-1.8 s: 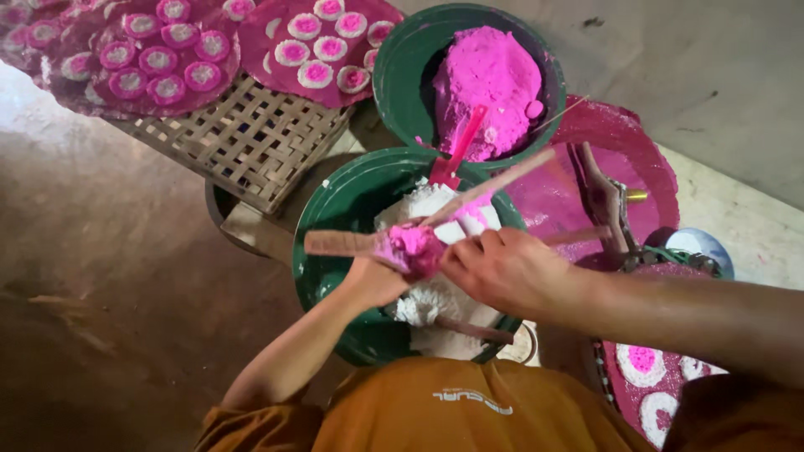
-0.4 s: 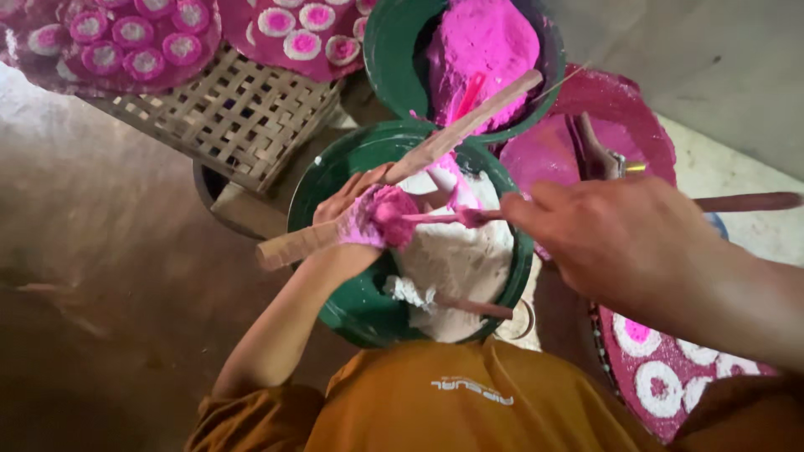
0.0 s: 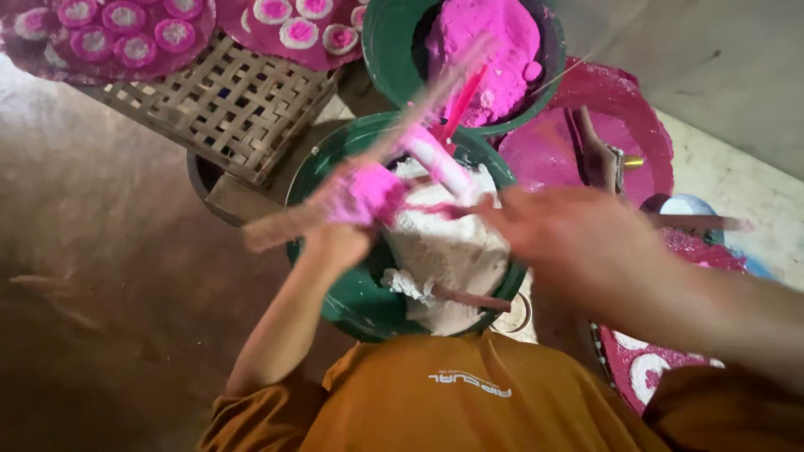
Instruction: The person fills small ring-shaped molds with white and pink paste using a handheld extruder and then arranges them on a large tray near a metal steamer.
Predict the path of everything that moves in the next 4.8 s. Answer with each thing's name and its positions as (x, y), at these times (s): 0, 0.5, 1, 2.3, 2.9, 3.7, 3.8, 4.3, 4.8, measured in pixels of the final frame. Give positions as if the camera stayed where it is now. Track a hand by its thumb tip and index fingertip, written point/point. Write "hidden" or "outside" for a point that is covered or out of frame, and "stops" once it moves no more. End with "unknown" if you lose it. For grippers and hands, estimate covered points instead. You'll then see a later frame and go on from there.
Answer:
wooden extruder press with pink paste: (364, 195) (333, 145) (339, 136) (439, 169) (509, 309) outside outside (761, 382) (734, 344)
wooden stick with pink paste: (565, 217) (429, 240) (445, 200) (541, 83) (541, 83) hidden hidden hidden hidden
round woven tray with mesh liners: (672, 326) (672, 326) (672, 326) (672, 326) (672, 326) (682, 352) (659, 346) (673, 343) (669, 327)
left hand: (378, 211)/(379, 183) (354, 143)/(324, 104) (365, 154)/(355, 109) (421, 239)/(449, 212) (504, 327)/(515, 309) (604, 372)/(578, 309) (591, 372)/(559, 318) (628, 269)/(618, 237) (679, 274)/(703, 264)
right hand: (531, 246)/(476, 199) (452, 262)/(432, 223) (468, 230)/(446, 195) (562, 99)/(535, 32) (547, 342)/(568, 300) outside outside outside/(732, 400) (802, 379)/(719, 398)

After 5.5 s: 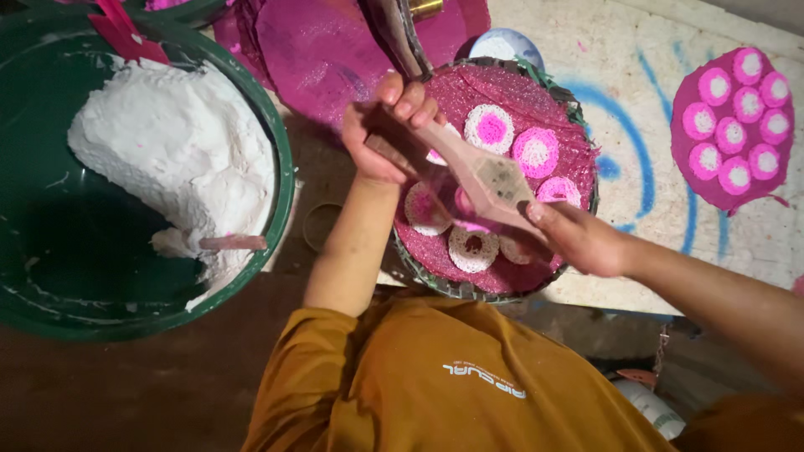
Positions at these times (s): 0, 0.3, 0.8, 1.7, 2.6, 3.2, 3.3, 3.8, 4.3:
wooden extruder press with pink paste: (477, 186) (498, 210) (519, 238) (575, 232) (553, 185) (601, 179) (614, 190) (618, 202) (602, 59)
left hand: (342, 98)/(383, 100) (382, 121)/(424, 124) (438, 142)/(463, 159) (516, 134)/(542, 152) (490, 81)/(507, 101) (567, 76)/(608, 80) (591, 60)/(629, 78) (576, 99)/(589, 121) (434, 75)/(460, 54)
right hand: (529, 205)/(515, 235) (555, 237)/(519, 264) (571, 270)/(550, 301) (628, 272)/(603, 301) (602, 225)/(577, 238) (667, 212)/(617, 246) (692, 224)/(640, 261) (667, 235)/(646, 265) (669, 124)/(633, 122)

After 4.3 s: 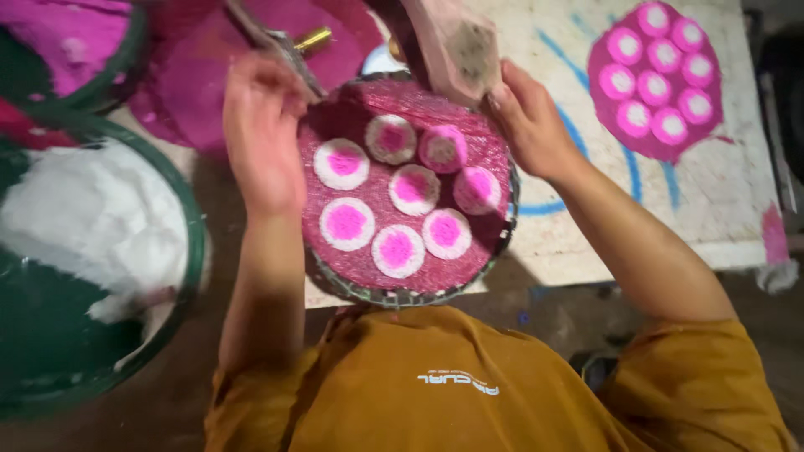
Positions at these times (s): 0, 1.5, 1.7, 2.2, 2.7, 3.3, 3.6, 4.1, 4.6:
wooden extruder press with pink paste: (450, 50) outside stops
dark pink mesh sheet with eight mostly white paste rounds: (407, 188) (445, 198) (453, 198) (544, 161) (682, 60) (678, 36) (660, 42) (622, 49) (620, 54)
pink mesh sheet with nine pink paste rounds: (655, 83) (655, 83) (655, 83) (655, 83) (655, 83) (643, 107) (637, 118) (644, 114) (653, 116)
left hand: (244, 97)/(275, 75) (349, 181)/(343, 174) (354, 175)/(349, 177) (426, 107)/(437, 100) (616, 5)/outside outside outside (542, 5)/outside (544, 10)/(544, 9)
right hand: (494, 88)/(481, 95) (533, 175)/(534, 170) (537, 170)/(544, 162) (610, 110)/(620, 98) (762, 19)/(765, 11) (763, 45)/(766, 40) (742, 67)/(740, 71) (744, 109)/(747, 111) (740, 135)/(738, 138)

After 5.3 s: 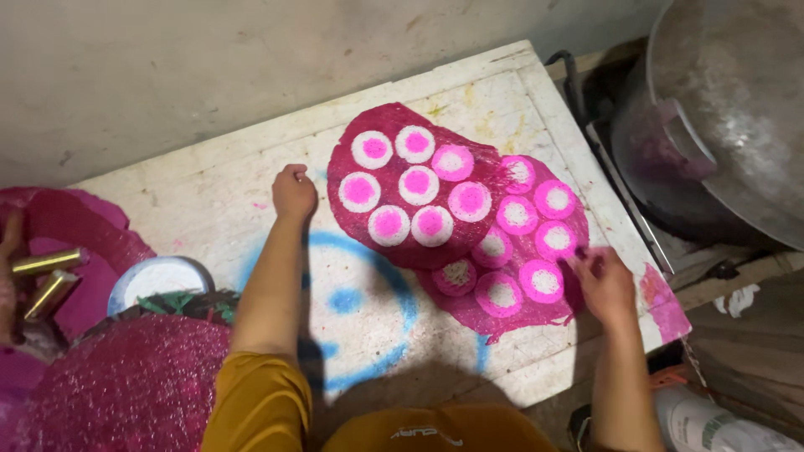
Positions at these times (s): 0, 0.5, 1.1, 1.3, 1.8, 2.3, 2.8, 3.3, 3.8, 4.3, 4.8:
wooden extruder press with white paste: (20, 329) (20, 329) (20, 329) (20, 329) (20, 329) (20, 329) (20, 329) (20, 329) (16, 306) (10, 296) outside
round woven tray with mesh liners: (138, 389) (138, 389) (171, 401) (181, 402) (175, 405) outside stops
left hand: (302, 177)/(304, 171) (211, 212)/(207, 197) outside outside outside outside outside outside outside outside outside
right hand: (574, 261)/(590, 257) (379, 334)/(369, 322) (292, 380)/(294, 338) (301, 362)/(319, 319) (222, 412)/(226, 389) outside outside outside (4, 295)/(28, 256) (37, 315)/(51, 279) outside

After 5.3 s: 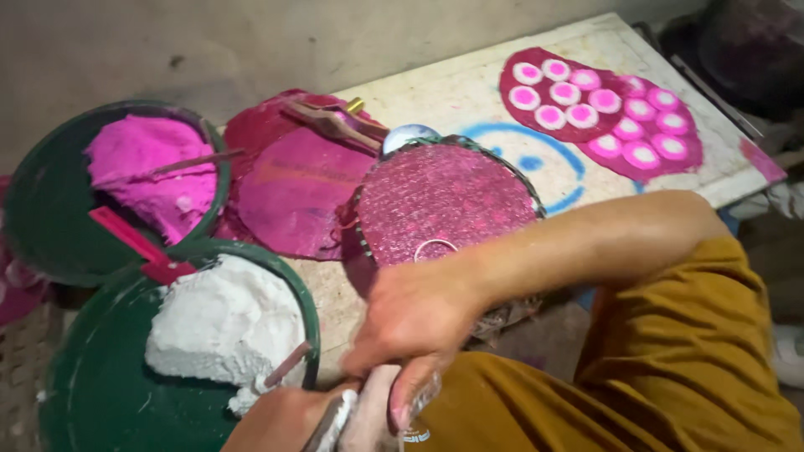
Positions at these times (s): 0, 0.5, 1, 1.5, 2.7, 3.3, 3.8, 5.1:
wooden extruder press with white paste: (358, 414) (267, 441) (156, 379) (142, 394) (156, 355) (146, 335) (203, 347) (112, 347)
wooden stick with white paste: (284, 368) (284, 368) (284, 368) (274, 340) (142, 332) (196, 347) (214, 337) (243, 321)
left hand: (338, 405)/(347, 385) outside/(208, 447) (145, 411)/(137, 397) (114, 403)/(79, 399) (129, 375)/(92, 371) (136, 353)/(92, 348) (206, 369)/(168, 346) (85, 366)/(21, 365)
right hand: (410, 417)/(393, 366) (355, 395)/(356, 353) (189, 315)/(165, 281) (301, 329)/(298, 329) (180, 344)/(139, 326) (198, 368)/(168, 354) (209, 349)/(194, 337) (214, 346)/(185, 335)

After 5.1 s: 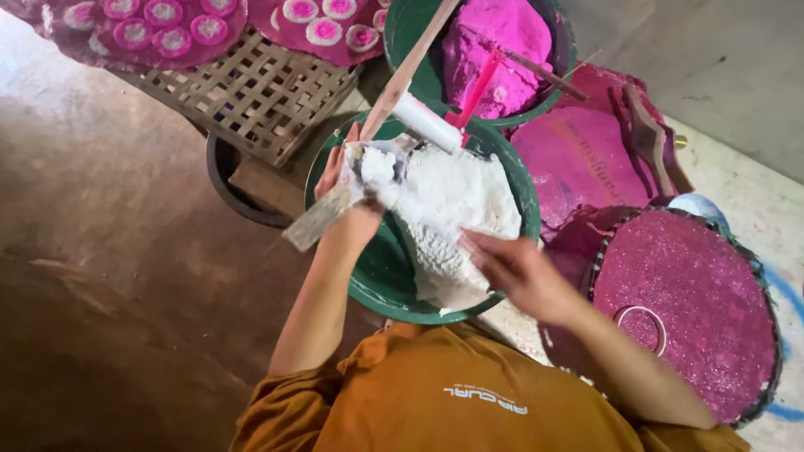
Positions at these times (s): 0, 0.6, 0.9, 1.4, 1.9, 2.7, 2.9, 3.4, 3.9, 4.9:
wooden extruder press with white paste: (374, 161) (407, 166) (339, 134) (570, 307) (707, 389) (770, 359) (726, 338) (716, 341) (699, 338) outside
wooden stick with white paste: (452, 232) (456, 200) (476, 245) (457, 254) (438, 263) stops
small white ring mold: (639, 331) (639, 331) (639, 331) (639, 331) (639, 331) (639, 331) (639, 331) (639, 331) (639, 331) (665, 326)
left hand: (394, 171)/(377, 135) (403, 172)/(394, 128) (359, 171)/(355, 141) (528, 332)/(551, 282) (714, 430)/(710, 395) (679, 270)/(697, 260) (636, 249)/(656, 253) (631, 254)/(650, 262) (617, 243)/(640, 253) (653, 362)/(672, 291)
right hand: (474, 250)/(462, 221) (474, 224)/(467, 197) (501, 265)/(488, 219) (730, 332)/(774, 244) (765, 440)/outside outside/(781, 436) (781, 372)/(752, 421) (774, 374)/(761, 418) (744, 374)/(730, 413) outside

